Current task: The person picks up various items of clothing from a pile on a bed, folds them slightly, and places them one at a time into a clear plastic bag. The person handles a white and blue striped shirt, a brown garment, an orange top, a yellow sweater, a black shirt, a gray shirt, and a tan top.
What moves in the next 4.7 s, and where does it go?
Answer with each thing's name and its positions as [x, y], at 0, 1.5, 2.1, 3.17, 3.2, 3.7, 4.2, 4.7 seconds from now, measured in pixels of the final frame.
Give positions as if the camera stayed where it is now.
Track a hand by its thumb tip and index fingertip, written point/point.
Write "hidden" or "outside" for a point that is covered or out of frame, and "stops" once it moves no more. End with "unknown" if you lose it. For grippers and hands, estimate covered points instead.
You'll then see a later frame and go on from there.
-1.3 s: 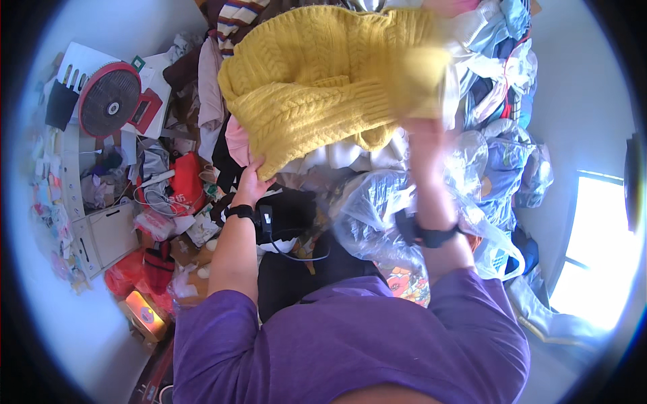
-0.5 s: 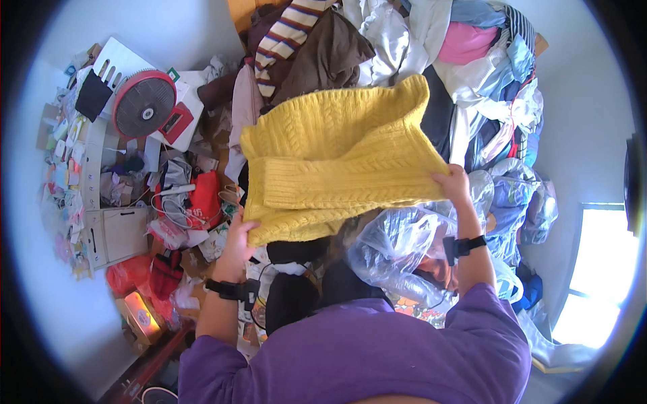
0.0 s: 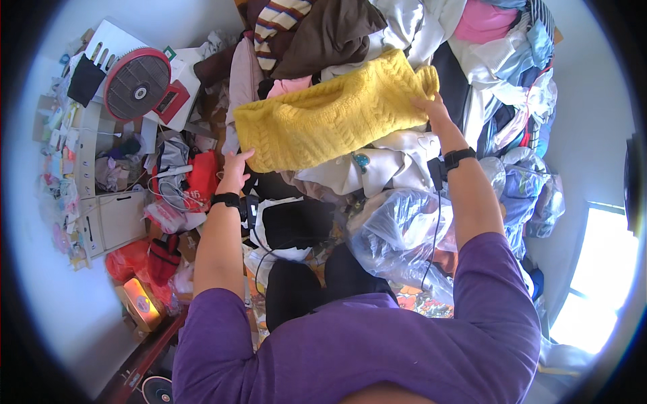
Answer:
yellow cable-knit sweater: [334, 116] [480, 317] [485, 261] [435, 245] [435, 244] [439, 261] [451, 273] [468, 273]
clear plastic bag: [399, 237] [399, 237] [399, 237] [467, 252] [469, 250] [436, 249] [436, 249] [422, 244]
left hand: [252, 144]/[242, 146] [334, 264]/[352, 241] [487, 280]/[490, 253] [460, 303]/[464, 291] [456, 302]/[462, 288] [402, 262]/[400, 246] [383, 248]/[370, 260] [454, 250]/[453, 243]
right hand: [414, 94]/[429, 88] [511, 379]/[538, 343] [464, 294]/[474, 277] [511, 293]/[513, 282] [512, 293]/[513, 283] [464, 298]/[471, 277] [463, 287]/[469, 272] [476, 287]/[487, 273]

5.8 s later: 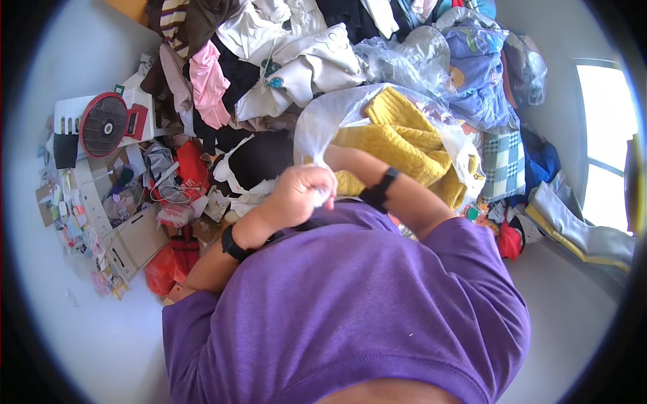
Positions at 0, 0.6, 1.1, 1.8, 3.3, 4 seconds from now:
yellow cable-knit sweater: [404, 146] [420, 162] [401, 152] [410, 152] [406, 147] [409, 142]
clear plastic bag: [369, 131] [394, 127] [380, 125] [396, 119] [373, 123] [373, 123]
light pink garment: [209, 86] [209, 86] [209, 86] [209, 86] [209, 86] [199, 75]
left hand: [328, 190]/[328, 199] [333, 187]/[340, 183] [319, 203]/[322, 198] [336, 161]/[338, 150] [206, 26]/[190, 26] [183, 61]/[186, 59]
right hand: [309, 159]/[310, 155] [356, 154]/[349, 147] [373, 156]/[374, 129] [349, 114]/[361, 98] [356, 115]/[367, 108] [349, 110]/[358, 104]

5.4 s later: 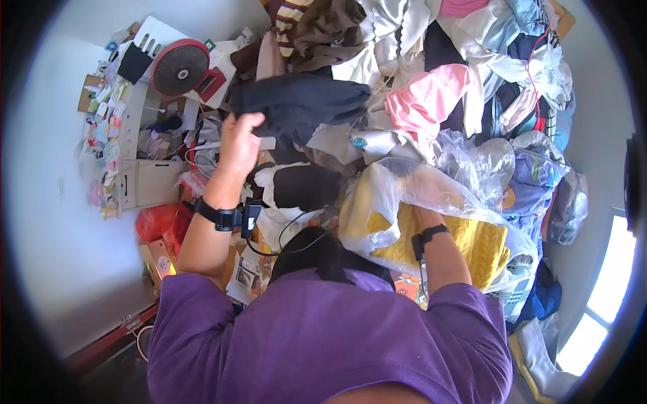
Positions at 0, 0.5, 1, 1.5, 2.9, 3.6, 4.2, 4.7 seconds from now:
yellow cable-knit sweater: [445, 237] [391, 283] stops
plain black garment: [298, 104] [226, 197] [275, 167] [243, 151] [291, 202] [334, 175] [389, 112] [433, 87]
left hand: [256, 109]/[266, 97] [171, 162]/[190, 145] [127, 186]/[121, 167] [91, 193]/[84, 189] [253, 292]/[267, 283] [317, 243]/[313, 215] [295, 222]/[293, 218] [282, 170]/[283, 171]
right hand: [414, 178]/[418, 179] [375, 226]/[371, 209] [435, 43]/[399, 42] [532, 57]/[504, 27] [329, 232]/[315, 218] [337, 156]/[321, 149] [513, 28]/[484, 13] [487, 167]/[482, 162]

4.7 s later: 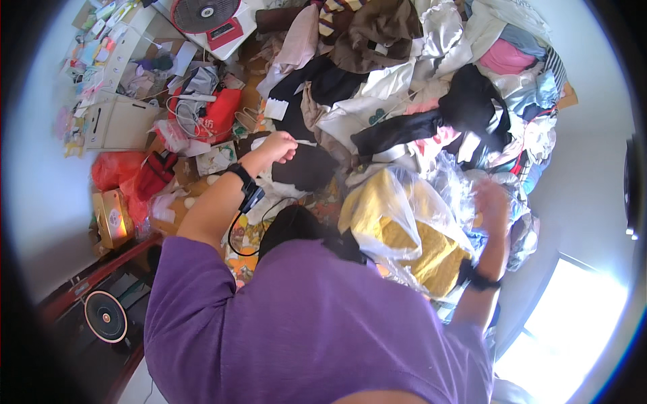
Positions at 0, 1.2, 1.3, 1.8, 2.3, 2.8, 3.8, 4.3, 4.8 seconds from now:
black sweater with white trim: [308, 86] [390, 254] [381, 248] [467, 173] [518, 163] [496, 91] [505, 153] [432, 176] [406, 179]
left hand: [296, 142]/[296, 144] [375, 258]/[370, 245] [369, 263]/[375, 247] [390, 182]/[391, 176] [447, 175]/[449, 133] unknown
right hand: [484, 192]/[481, 187] [375, 249]/[380, 213] [374, 245]/[376, 221] [527, 181]/[548, 161] unknown

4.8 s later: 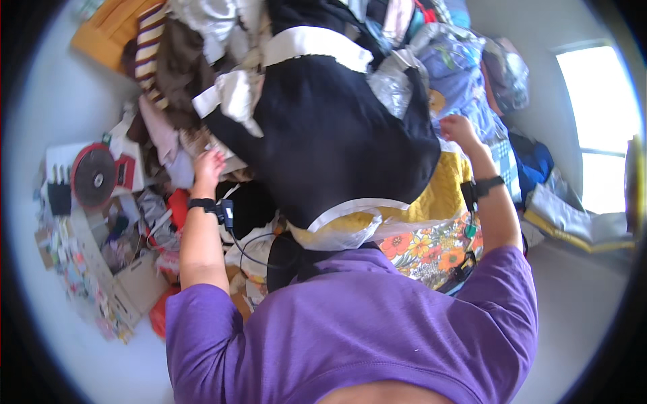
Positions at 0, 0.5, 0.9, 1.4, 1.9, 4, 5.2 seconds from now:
clear plastic bag: [369, 224] [369, 224] [369, 224] [369, 224] [369, 224] [369, 224] [357, 180]
black sweater with white trim: [329, 136] [335, 137] [337, 139] [336, 136] [328, 141] [337, 117] [409, 204]
left hand: [215, 146]/[216, 149] [198, 139]/[203, 137] [191, 152]/[188, 163] [289, 204]/[287, 204] [277, 199]/[278, 190] [264, 128]/[279, 133] [360, 239]/[361, 231]
right hand: [442, 122]/[439, 121] [419, 97]/[428, 98] [425, 97]/[425, 100] [416, 102]/[423, 99] [455, 77]/[456, 73] [416, 109]/[415, 94] [409, 210]/[405, 199]

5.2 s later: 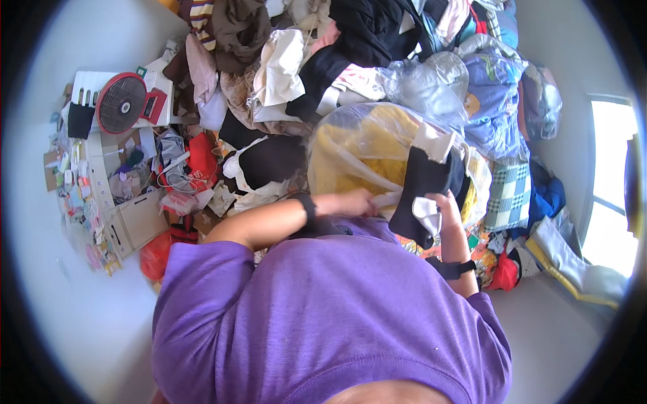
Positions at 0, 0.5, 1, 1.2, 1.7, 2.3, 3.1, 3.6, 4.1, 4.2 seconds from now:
black sweater with white trim: [430, 187] [395, 166] [383, 169] [382, 173] [372, 174] stops
cream cloth: [280, 67] [280, 67] [280, 67] [280, 67] [280, 67] [267, 111] [230, 159] stops
light gray top with teal flowers: hidden hidden hidden hidden [223, 64] [223, 64] [223, 64] [290, 83] stops
tan satin top: [240, 96] [240, 96] [240, 96] [240, 96] [240, 96] [240, 96] [240, 96] [240, 96] [254, 87] [252, 87]
left hand: [375, 211]/[377, 205] [365, 228]/[379, 195] [339, 217]/[348, 200] [346, 238]/[357, 223] [284, 133]/[285, 135] [250, 120]/[253, 106] [269, 102]/[265, 102] [275, 90]/[271, 93] [271, 105]/[273, 106] [266, 110]/[267, 110]
right hand: [428, 194]/[426, 183] [321, 153]/[320, 144] [402, 181]/[407, 158] [396, 172]/[404, 149] [399, 178]/[404, 144] [402, 173]/[406, 141] [404, 171]/[409, 141] [405, 170]/[408, 140] [401, 167]/[406, 138] [399, 166]/[404, 138]

